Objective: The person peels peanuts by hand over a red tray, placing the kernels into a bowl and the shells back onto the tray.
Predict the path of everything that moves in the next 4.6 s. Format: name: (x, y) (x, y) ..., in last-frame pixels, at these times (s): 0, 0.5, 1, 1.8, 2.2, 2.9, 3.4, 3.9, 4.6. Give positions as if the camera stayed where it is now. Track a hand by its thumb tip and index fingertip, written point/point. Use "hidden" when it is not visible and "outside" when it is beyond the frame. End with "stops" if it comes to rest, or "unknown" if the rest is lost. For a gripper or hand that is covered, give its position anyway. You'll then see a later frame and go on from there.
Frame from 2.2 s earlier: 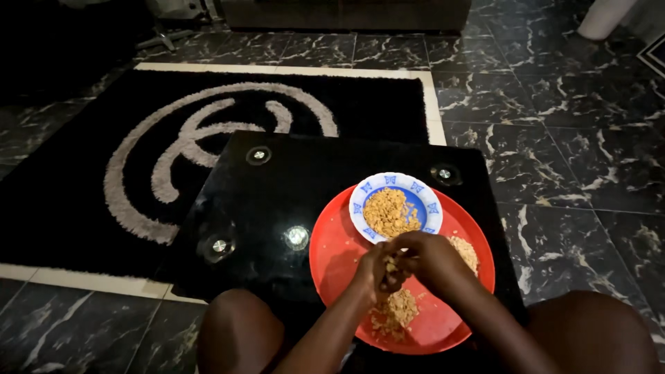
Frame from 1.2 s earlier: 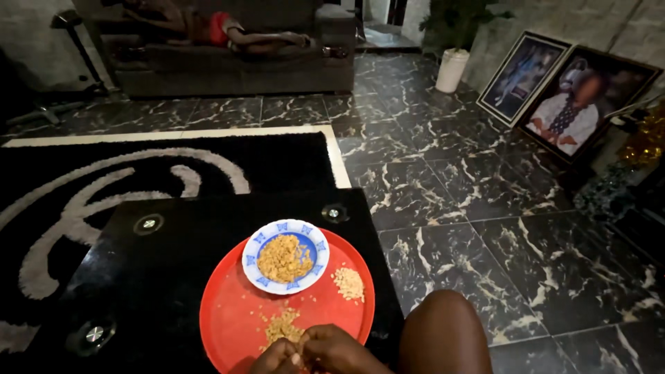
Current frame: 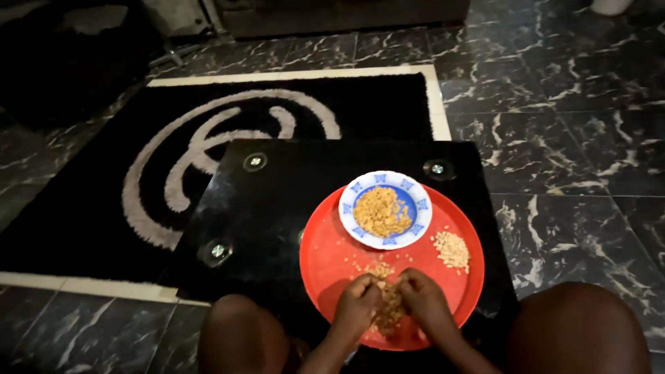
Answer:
left hand: (381, 286)/(384, 291) (379, 287)/(381, 287) (375, 285)/(378, 288) (371, 273)/(376, 297) (377, 272)/(379, 294) (379, 286)/(378, 291) (375, 285)/(375, 285) (372, 282)/(379, 289) (370, 275)/(371, 292)
right hand: (401, 284)/(399, 287) (393, 280)/(387, 285) (389, 281)/(383, 285) (375, 302)/(376, 297) (390, 278)/(390, 285) (387, 288)/(390, 294) (391, 278)/(386, 287) (386, 284)/(387, 279) (400, 276)/(392, 277)

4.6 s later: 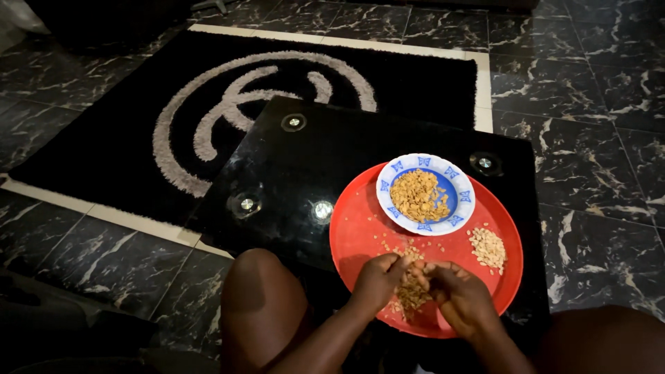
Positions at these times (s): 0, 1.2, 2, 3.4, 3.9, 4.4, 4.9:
small handful of peanuts: (418, 267) (421, 266) (424, 280) (416, 269) (409, 272) (417, 264) (415, 277)
left hand: (409, 259)/(405, 276) (415, 262)/(410, 276) (420, 284)/(421, 288) (414, 267)/(415, 271) (405, 255)/(410, 271) (411, 259)/(413, 265) (417, 278)/(415, 279)
right hand: (437, 266)/(428, 266) (427, 269)/(426, 268) (430, 277)/(427, 290) (423, 271)/(418, 269) (413, 286)/(410, 282) (431, 268)/(421, 266) (424, 275)/(418, 281)

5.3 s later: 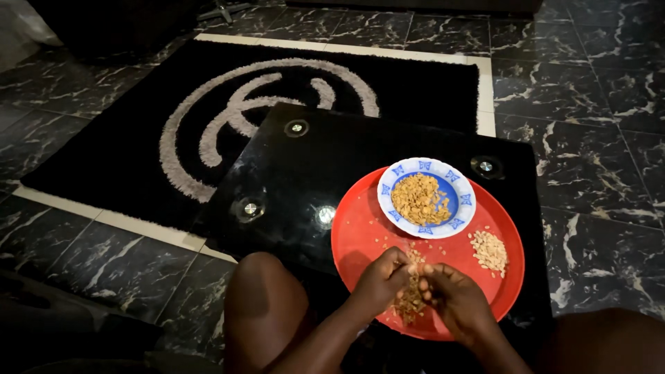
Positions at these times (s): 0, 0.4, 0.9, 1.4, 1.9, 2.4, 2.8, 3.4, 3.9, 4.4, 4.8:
left hand: (411, 270)/(410, 269) (413, 266)/(406, 274) (406, 258)/(411, 282) (418, 272)/(414, 278) (419, 280)/(413, 287) (420, 273)/(419, 275) (417, 270)/(421, 280) (415, 266)/(410, 284) (421, 265)/(420, 285) (418, 279)/(418, 281) (416, 276)/(421, 279)
right hand: (432, 270)/(427, 274) (427, 272)/(429, 270) (409, 285)/(410, 282) (421, 273)/(418, 278) (423, 277)/(420, 288) (435, 273)/(430, 283) (429, 279)/(428, 275) (445, 271)/(441, 270) (416, 288)/(423, 285) (430, 275)/(426, 275) (429, 277)/(430, 283)

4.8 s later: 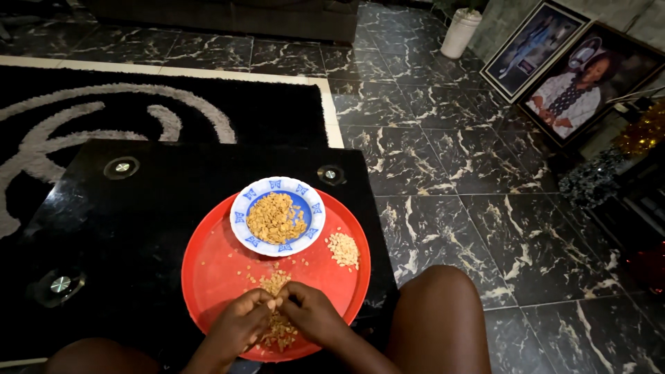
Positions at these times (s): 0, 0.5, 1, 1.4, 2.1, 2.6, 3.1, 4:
left hand: (269, 305)/(276, 306) (274, 304)/(275, 303) (265, 298)/(270, 300) (268, 297)/(268, 311) (270, 289)/(277, 310) (277, 301)/(280, 307) stops
right hand: (279, 303)/(282, 309) (290, 293)/(285, 303) (278, 298)/(276, 293) (293, 285)/(290, 286) (272, 313)/(279, 308) (284, 300)/(288, 307) stops

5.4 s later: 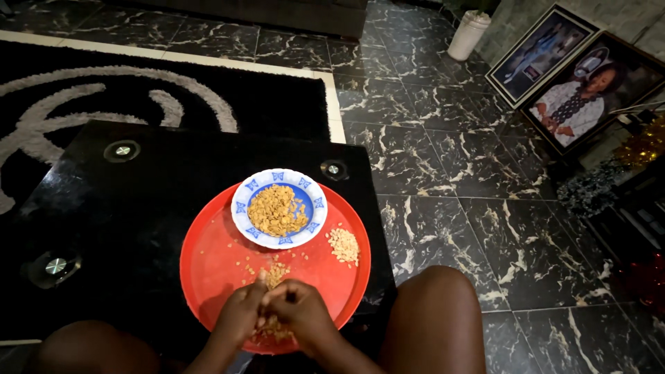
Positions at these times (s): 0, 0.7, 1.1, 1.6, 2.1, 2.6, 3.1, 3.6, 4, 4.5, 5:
small handful of peanuts: (264, 297) (271, 293) (272, 294) (272, 294) (265, 289) (267, 292) (275, 295) (273, 293) (270, 293) (273, 286) (276, 291)
left hand: (261, 276)/(267, 305) (270, 296)/(273, 300) (272, 297)/(269, 297) (268, 296)/(271, 298) (260, 293)/(265, 292) (254, 290)/(262, 296) (268, 294)/(259, 297) (265, 296)/(268, 294) (264, 300)/(266, 294) (266, 292)/(270, 294) (269, 293)/(274, 299)
right hand: (270, 300)/(270, 299) (276, 291)/(276, 297) (282, 290)/(280, 303) (282, 291)/(276, 300) (273, 292)/(270, 289) (274, 289)/(271, 291) (284, 282)/(282, 287) (278, 287)/(276, 286) (275, 291)/(274, 291) (278, 284)/(278, 285) (280, 283)/(276, 293)

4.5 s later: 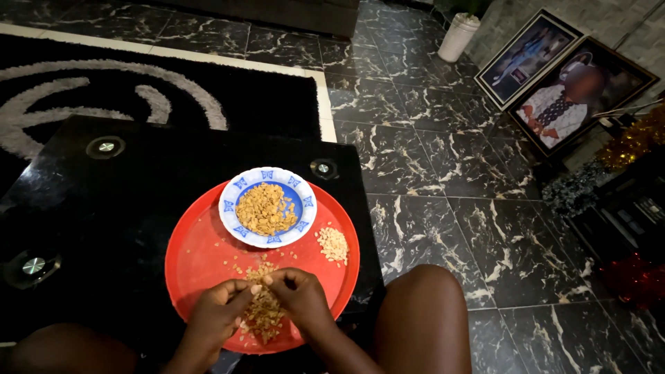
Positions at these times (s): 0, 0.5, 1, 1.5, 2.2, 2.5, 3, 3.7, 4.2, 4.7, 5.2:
small handful of peanuts: (261, 285) (264, 289) (257, 292) (260, 288) (263, 297) (255, 292) (257, 287) (250, 300) (251, 294) (259, 288) (258, 298)
left hand: (254, 290)/(258, 292) (257, 291)/(262, 297) (253, 284)/(255, 296) (259, 290)/(259, 296) (262, 303)/(260, 303) (252, 294)/(255, 295) (248, 290)/(254, 298) (248, 286)/(249, 306) (238, 280)/(251, 301) (256, 287)/(254, 297) (256, 301)/(255, 305)
right hand: (266, 283)/(266, 283) (269, 281)/(264, 291) (248, 317)/(253, 310) (264, 289)/(265, 289) (269, 294)/(269, 302) (263, 294)/(269, 292) (265, 291)/(266, 288) (246, 326)/(252, 315) (258, 300)/(261, 296) (263, 287)/(259, 298) (265, 299)/(263, 307)

